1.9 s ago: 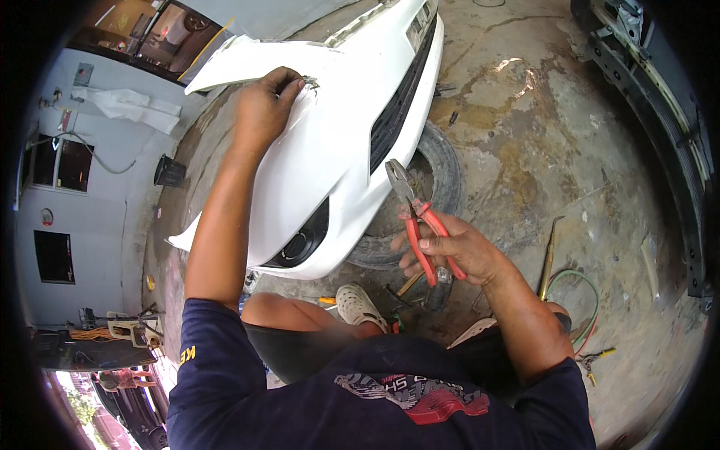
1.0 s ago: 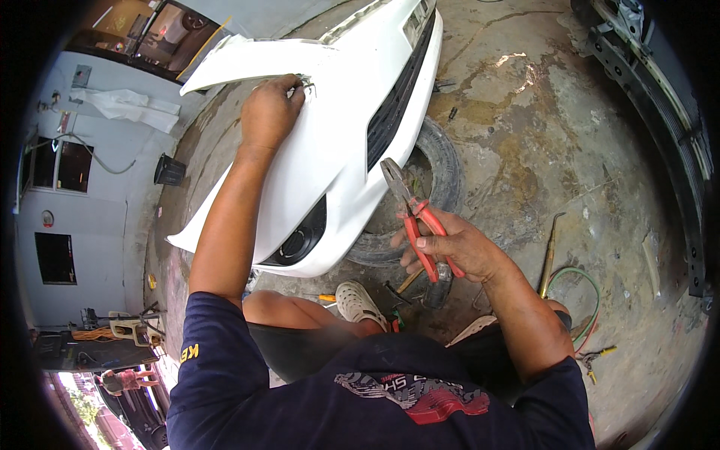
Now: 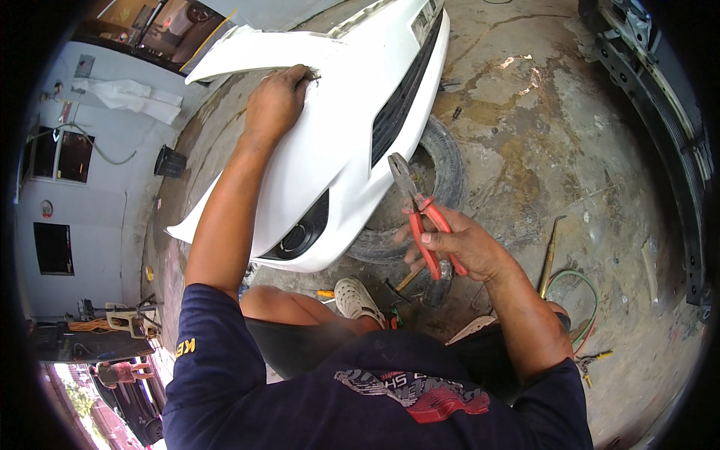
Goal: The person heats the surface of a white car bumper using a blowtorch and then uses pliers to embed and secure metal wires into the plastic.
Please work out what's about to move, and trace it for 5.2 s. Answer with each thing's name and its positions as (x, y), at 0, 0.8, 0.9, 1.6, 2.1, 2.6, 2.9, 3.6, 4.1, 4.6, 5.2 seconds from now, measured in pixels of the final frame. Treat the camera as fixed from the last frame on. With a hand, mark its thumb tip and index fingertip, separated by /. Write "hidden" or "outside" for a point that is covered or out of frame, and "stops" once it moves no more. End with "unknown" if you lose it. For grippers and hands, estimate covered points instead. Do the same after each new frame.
red-handled pliers: (421, 208) (429, 191) (429, 189) (438, 189) (438, 189) (438, 192) (437, 192) (441, 224) (452, 225) (443, 221) (443, 201)
short thin metal wire: (311, 73) (354, 88) (364, 95) (406, 132) (408, 132) (407, 129) (403, 130) (395, 169) (420, 174) (410, 173) (365, 172)
left hand: (303, 81)/(304, 75) (339, 101)/(342, 100) (353, 111)/(356, 112) (390, 142)/(402, 142) (393, 143)/(403, 142) (399, 141)/(405, 144) (395, 141)/(401, 143) (370, 183)/(375, 152) (379, 166)/(403, 169) (374, 171)/(394, 176) (358, 179)/(359, 176)
right hand: (421, 237)/(404, 212) (422, 226)/(424, 184) (424, 224)/(428, 180) (433, 218)/(443, 163) (435, 215)/(444, 159) (430, 219)/(440, 167) (429, 222)/(437, 167) (429, 269)/(426, 216) (429, 249)/(436, 200) (423, 248)/(431, 201) (435, 237)/(438, 182)

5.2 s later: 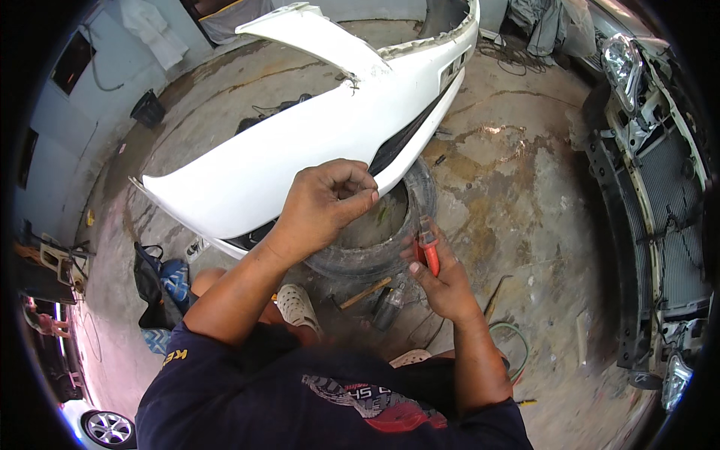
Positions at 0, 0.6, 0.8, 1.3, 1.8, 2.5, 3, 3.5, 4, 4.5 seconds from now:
red-handled pliers: (426, 236) (420, 240) (419, 242) (410, 243) (404, 241) (407, 241) (412, 241) (414, 238) (423, 237) (419, 234)
short thin metal wire: (377, 191) (378, 203) (376, 198) (381, 194) (388, 187) (387, 189) (392, 206) (394, 199) (401, 208) (391, 207)
left hand: (369, 196)/(369, 193) (377, 203)/(377, 205) (378, 205)/(381, 203) (376, 195)/(377, 192) (382, 196)/(376, 189) (378, 193)/(374, 186) (382, 201)/(387, 203) (390, 199)/(389, 201) (398, 211)/(388, 226) (387, 216)/(384, 226)
right hand: (412, 266)/(426, 219) (406, 274)/(416, 226) (405, 276)/(414, 228) (402, 280)/(404, 230) (395, 277)/(400, 232) (397, 274)/(405, 227) (400, 272)/(409, 223) (405, 270)/(413, 229) (415, 257)/(421, 215) (420, 260)/(423, 214)

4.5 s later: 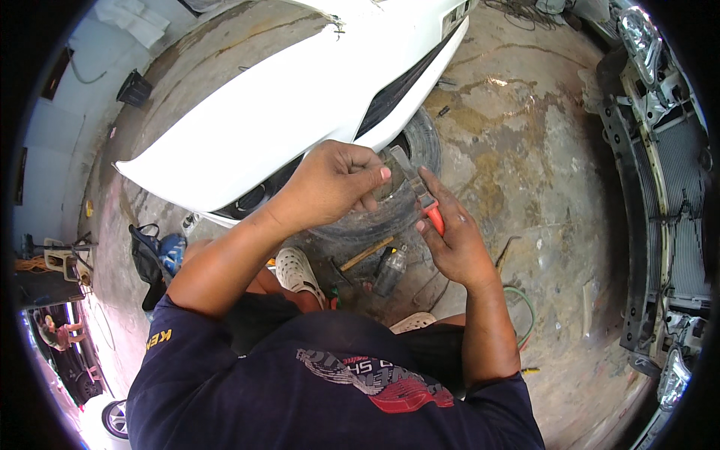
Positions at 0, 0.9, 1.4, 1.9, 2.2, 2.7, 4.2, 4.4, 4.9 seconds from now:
red-handled pliers: (422, 196) (403, 204) (389, 203) (390, 206) (391, 208) (383, 213) (396, 213) stops
short thin metal wire: (388, 165) (383, 167) (373, 166) (365, 160) (366, 162) (358, 165) (374, 174) (380, 174) (382, 177)
left hand: (384, 176)/(380, 188) (370, 190)/(369, 184) (364, 187)/(358, 184) (350, 170)/(351, 165) (358, 173)/(353, 172) (352, 171)/(354, 167) (366, 183)/(363, 179) (372, 188)/(371, 182) (371, 195)/(371, 187)
right hand: (423, 225)/(426, 173) (392, 232)/(396, 223) (373, 226)/(376, 217) (383, 236)/(390, 214) (387, 236)/(395, 211) (379, 241)/(376, 224) (400, 250)/(393, 218) (398, 250)/(398, 226) (391, 243)/(397, 221)

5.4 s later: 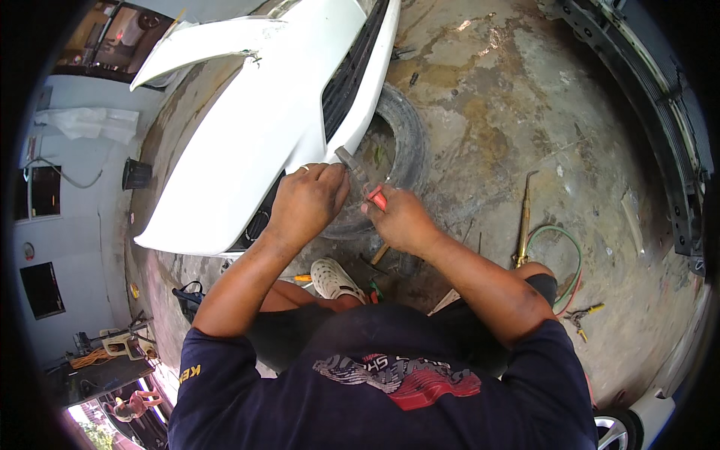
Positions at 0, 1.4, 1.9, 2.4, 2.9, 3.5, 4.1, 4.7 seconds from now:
red-handled pliers: (367, 187) (367, 188) (386, 186) (370, 207) (375, 203) (368, 193) stops
short thin metal wire: (343, 162) (342, 164) (315, 154) (331, 162) (309, 139) (339, 166) (339, 166) (326, 165)
left hand: (344, 179)/(335, 179) (339, 177)/(339, 170) (315, 160)/(309, 164) (317, 146)/(330, 158) (306, 148)/(304, 158) (335, 181)/(331, 178) (338, 184)/(332, 180) (319, 174)/(318, 171)
right hand: (366, 206)/(370, 194) (371, 215)/(374, 184) (390, 210)/(383, 202) (380, 236)/(353, 212) (382, 237)/(359, 209) (370, 222)/(374, 182) (358, 213)/(366, 195) (371, 220)/(373, 184)

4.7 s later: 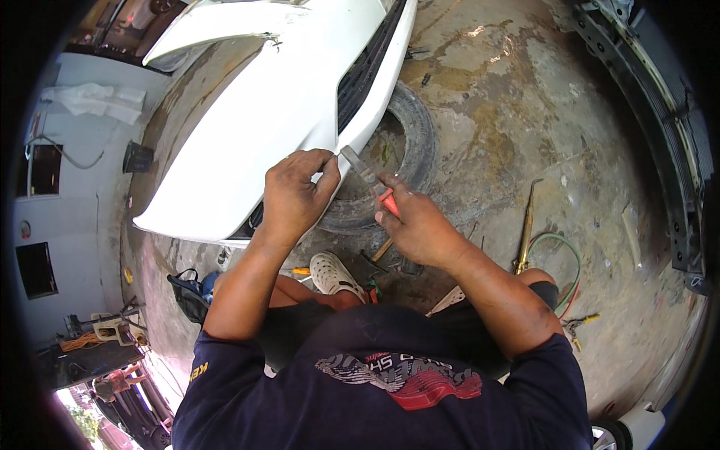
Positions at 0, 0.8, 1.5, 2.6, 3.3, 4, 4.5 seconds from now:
red-handled pliers: (377, 188) (373, 192) (378, 188) (388, 198) (388, 196) (481, 198) (474, 206)
short thin metal wire: (339, 155) (335, 156) (336, 154) (350, 160) (354, 165) (332, 152) (317, 165)
left hand: (332, 163)/(331, 161) (329, 164)/(327, 160) (329, 164)/(327, 159) (341, 170)/(337, 168) (348, 177)/(344, 172) (316, 150)/(330, 153) (305, 157)/(332, 161)
right hand: (381, 215)/(384, 179) (376, 218)/(379, 180) (377, 210)/(374, 185) (404, 231)/(387, 177) (398, 230)/(388, 181) (484, 217)/(483, 207) (326, 173)/(310, 153)

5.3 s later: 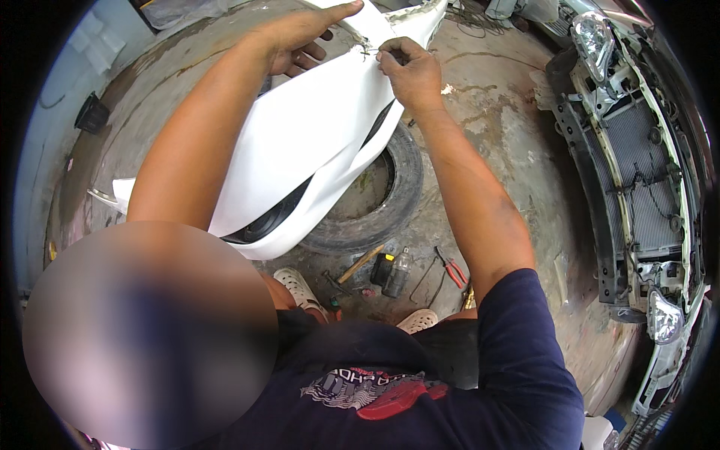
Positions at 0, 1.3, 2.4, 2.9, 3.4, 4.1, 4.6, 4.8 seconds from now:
short thin metal wire: (374, 52) (374, 52) (374, 53) (373, 53) (389, 65) (412, 118) (410, 127) (409, 120)
left hand: (352, 10)/(331, 45) (372, 53)/(371, 57) (371, 55)/(365, 55) (371, 57)/(365, 55) (351, 67)/(338, 54) (399, 132)/(403, 117) (396, 138)/(395, 128) (394, 131)/(393, 118)
right hand: (380, 56)/(380, 53) (382, 62)/(380, 52) (377, 60)/(379, 62) (378, 60)/(379, 63) (398, 65)/(389, 67) (416, 121)/(412, 134) (414, 129)/(409, 139) (417, 122)/(406, 127)

